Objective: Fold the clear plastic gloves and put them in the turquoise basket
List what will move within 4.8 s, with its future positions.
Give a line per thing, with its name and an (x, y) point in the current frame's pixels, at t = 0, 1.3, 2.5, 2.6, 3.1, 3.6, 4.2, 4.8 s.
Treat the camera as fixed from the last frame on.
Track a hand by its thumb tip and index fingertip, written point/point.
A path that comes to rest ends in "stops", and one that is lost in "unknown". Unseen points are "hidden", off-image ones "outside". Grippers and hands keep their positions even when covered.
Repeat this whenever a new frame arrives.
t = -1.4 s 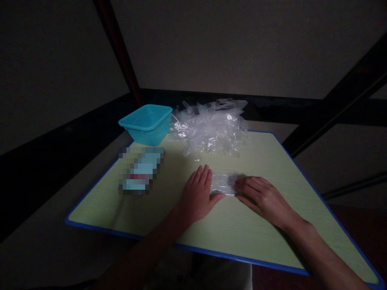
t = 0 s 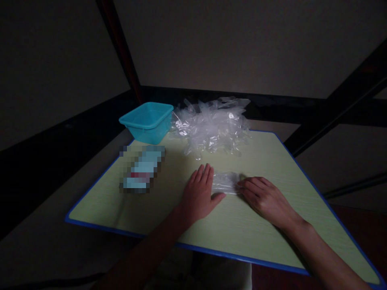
clear plastic glove: (223, 183) (229, 184) (255, 178) (245, 172) (222, 169) (215, 177) (217, 177) (218, 175)
left hand: (224, 195)/(212, 169) (222, 193)/(226, 183) unknown
right hand: (241, 189)/(238, 192) (243, 193)/(240, 195) (255, 164)/(238, 176) (256, 158)/(235, 169) (227, 167)/(224, 165) (220, 173)/(216, 173) stops

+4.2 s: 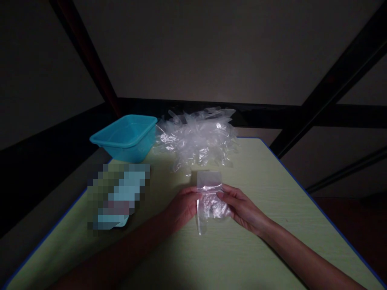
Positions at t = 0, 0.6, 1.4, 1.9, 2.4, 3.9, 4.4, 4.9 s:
clear plastic glove: (210, 199) (211, 197) (216, 206) (216, 209) (215, 205) (214, 203) (218, 214) (218, 216)
left hand: (206, 196)/(206, 192) (207, 194)/(208, 191) (209, 199)/(213, 197) (210, 200)/(215, 196) (208, 194)/(206, 177) (212, 197)/(213, 196) (213, 199)/(216, 202) (215, 198)/(215, 205)
right hand: (215, 194)/(209, 191) (215, 196)/(211, 192) (215, 199)/(211, 189) (220, 193)/(218, 196) (223, 192)/(218, 198) (219, 189)/(219, 193) (218, 195)/(223, 203) (218, 197)/(223, 205)

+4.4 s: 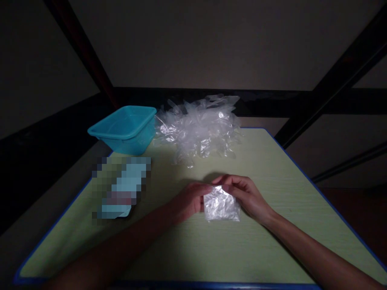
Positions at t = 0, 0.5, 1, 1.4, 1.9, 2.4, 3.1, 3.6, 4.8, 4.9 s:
clear plastic glove: (221, 205) (220, 206) (222, 193) (219, 188) (222, 186) (218, 179) (214, 176) (223, 176) stops
left hand: (216, 190)/(218, 193) (218, 189)/(217, 196) (221, 197)/(221, 195) (220, 192)/(219, 192) (223, 196)/(223, 195) (218, 187)/(221, 190) (219, 188)/(220, 188) (220, 188)/(218, 195) (209, 180)/(212, 193) (208, 180)/(212, 193)
right hand: (221, 186)/(225, 194) (221, 188)/(225, 195) (225, 178)/(231, 186) (221, 189)/(219, 177) (223, 185)/(220, 173) (237, 177)/(222, 162) (220, 191)/(213, 165) (224, 184)/(223, 166) (221, 192)/(216, 171) (222, 192)/(216, 171)

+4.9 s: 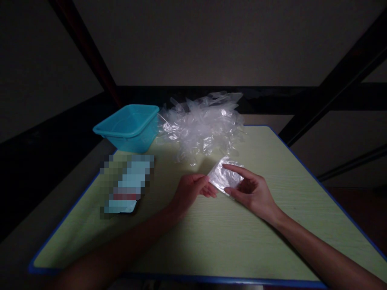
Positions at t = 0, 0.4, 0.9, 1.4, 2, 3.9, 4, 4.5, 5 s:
clear plastic glove: (225, 176) (227, 175) (226, 176) (226, 175) (224, 177) (222, 180) (222, 179) (232, 180) (246, 194)
turquoise plastic basket: (128, 128) (128, 128) (128, 128) (128, 128) (128, 128) (116, 116) (108, 107) (168, 104) (216, 145)
left hand: (212, 177)/(215, 190) (208, 174)/(213, 183) (213, 180)/(215, 192) (209, 176)/(212, 185) (210, 177)/(213, 189) (116, 131)/(116, 132) (114, 130)/(110, 133) (143, 137)/(141, 135) (177, 161)/(175, 161)
right hand: (225, 189)/(219, 168) (227, 187)/(223, 164) (225, 187)/(221, 165) (224, 186)/(221, 165) (223, 188)/(218, 167) (221, 192)/(216, 171) (221, 191)/(217, 171) (230, 196)/(225, 172) (248, 211)/(245, 185)

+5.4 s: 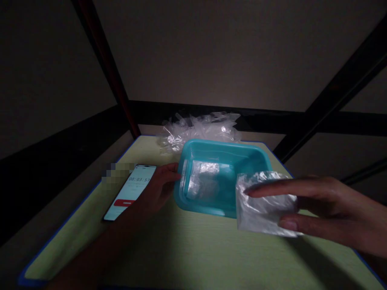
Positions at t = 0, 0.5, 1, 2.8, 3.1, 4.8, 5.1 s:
clear plastic glove: (266, 205) (236, 198) (234, 207) (223, 199) (220, 200) hidden hidden
turquoise plastic basket: (223, 179) (236, 203) (236, 202) (233, 196) (232, 195) hidden (137, 138)
left hand: (183, 176)/(185, 175) (189, 185)/(191, 184) (188, 186)/(189, 183) stops
right hand: (277, 219)/(249, 198) (242, 196)/(212, 193) (247, 210)/(208, 188) (226, 189)/(211, 187) (221, 195)/(208, 198) (232, 194)/(220, 192) (229, 196)/(218, 194)

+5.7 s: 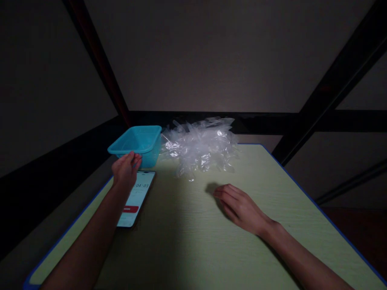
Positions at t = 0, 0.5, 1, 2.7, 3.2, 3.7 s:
clear plastic glove: hidden hidden hidden (197, 191) (211, 210) (212, 214)
left hand: (134, 154)/(134, 155) (160, 163)/(157, 160) (189, 181)/(188, 171) (184, 168)/(198, 172) (191, 188)/(197, 175) (197, 196)/(207, 189)
right hand: (221, 202)/(211, 199) (219, 205)/(209, 201) (218, 204)/(210, 203) (206, 221)/(199, 218) (212, 249)/(214, 255) (212, 214)/(207, 193)

